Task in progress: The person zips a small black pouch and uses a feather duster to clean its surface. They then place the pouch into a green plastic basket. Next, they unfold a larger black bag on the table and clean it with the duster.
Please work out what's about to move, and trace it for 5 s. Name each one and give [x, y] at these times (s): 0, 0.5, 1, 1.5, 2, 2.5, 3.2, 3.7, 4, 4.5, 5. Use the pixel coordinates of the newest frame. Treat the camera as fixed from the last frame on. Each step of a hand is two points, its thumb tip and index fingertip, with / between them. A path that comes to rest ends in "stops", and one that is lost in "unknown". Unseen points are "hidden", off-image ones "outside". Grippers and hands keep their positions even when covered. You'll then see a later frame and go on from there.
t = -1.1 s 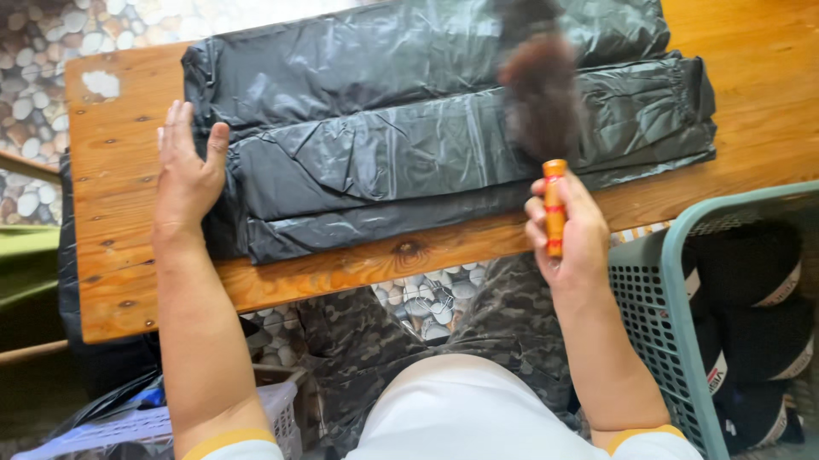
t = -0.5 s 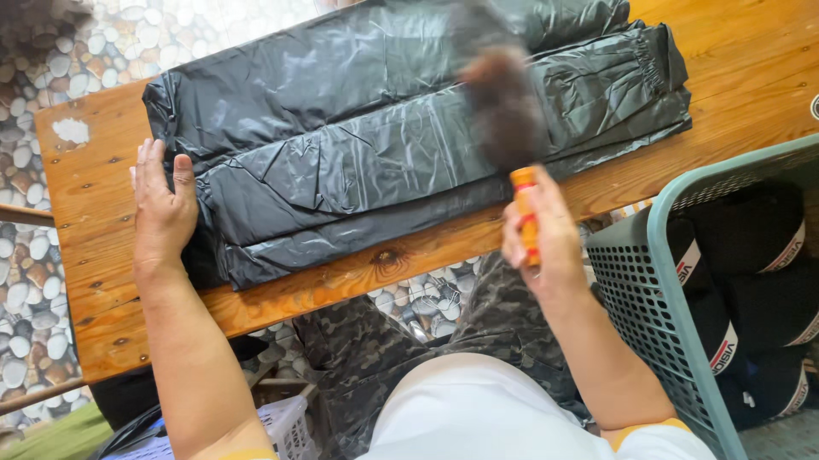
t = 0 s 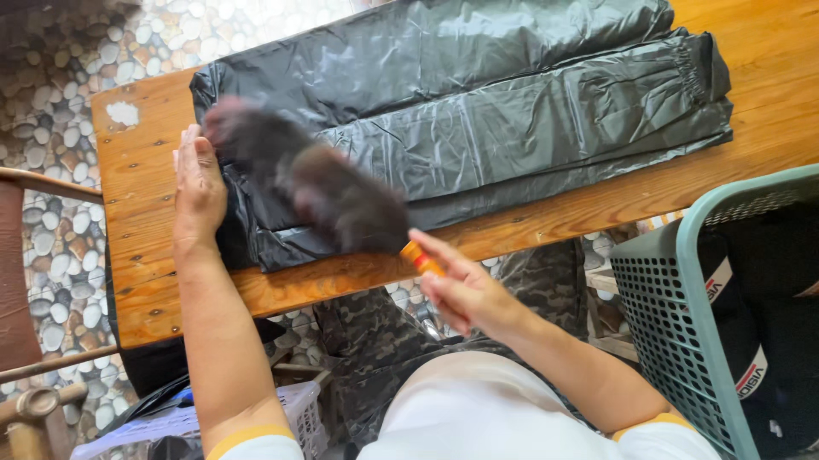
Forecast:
feather duster with orange handle: [330, 194] [385, 157] [322, 201] [311, 176] [614, 79] [720, 83] [710, 94] [719, 89] [732, 89] [725, 80] [693, 64]
left hand: [202, 142]/[198, 126] [222, 144]/[198, 126] [217, 160]/[196, 132] [213, 158]/[200, 136] [233, 152]/[217, 129] [395, 210]/[390, 167] [422, 200]/[416, 186] [420, 173]/[413, 183] [403, 121]/[391, 134] [376, 39]/[361, 22] [388, 113]/[365, 66]
right hand: [436, 272]/[424, 229] [460, 264]/[460, 218] [446, 260]/[434, 219] [418, 267]/[404, 219] [615, 167]/[643, 128] [652, 145]/[700, 122] [654, 147]/[693, 120] [657, 148]/[704, 119] [663, 149]/[711, 123] [656, 147]/[703, 121] [636, 147]/[675, 115]

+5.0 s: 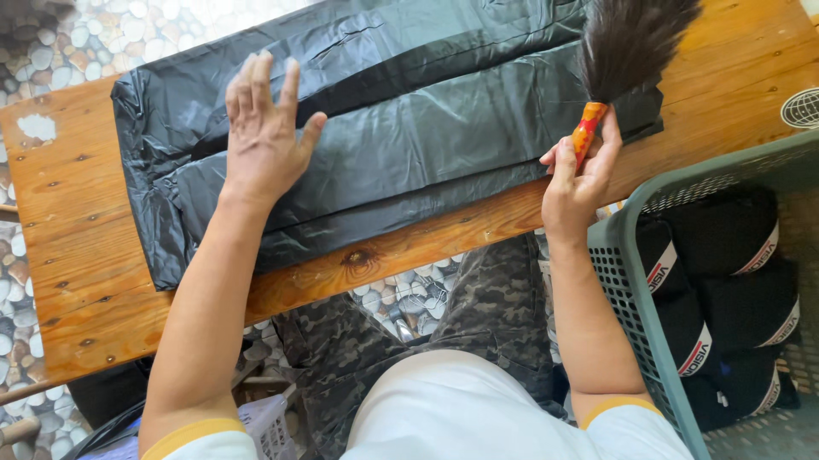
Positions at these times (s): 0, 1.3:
feather duster with orange handle: [617, 57] [500, 96]
large folded black bag: [384, 121] [366, 126]
left hand: [325, 115]/[296, 67] [206, 135]/[183, 108]
right hand: [570, 141]/[605, 108] [479, 219]/[507, 172]

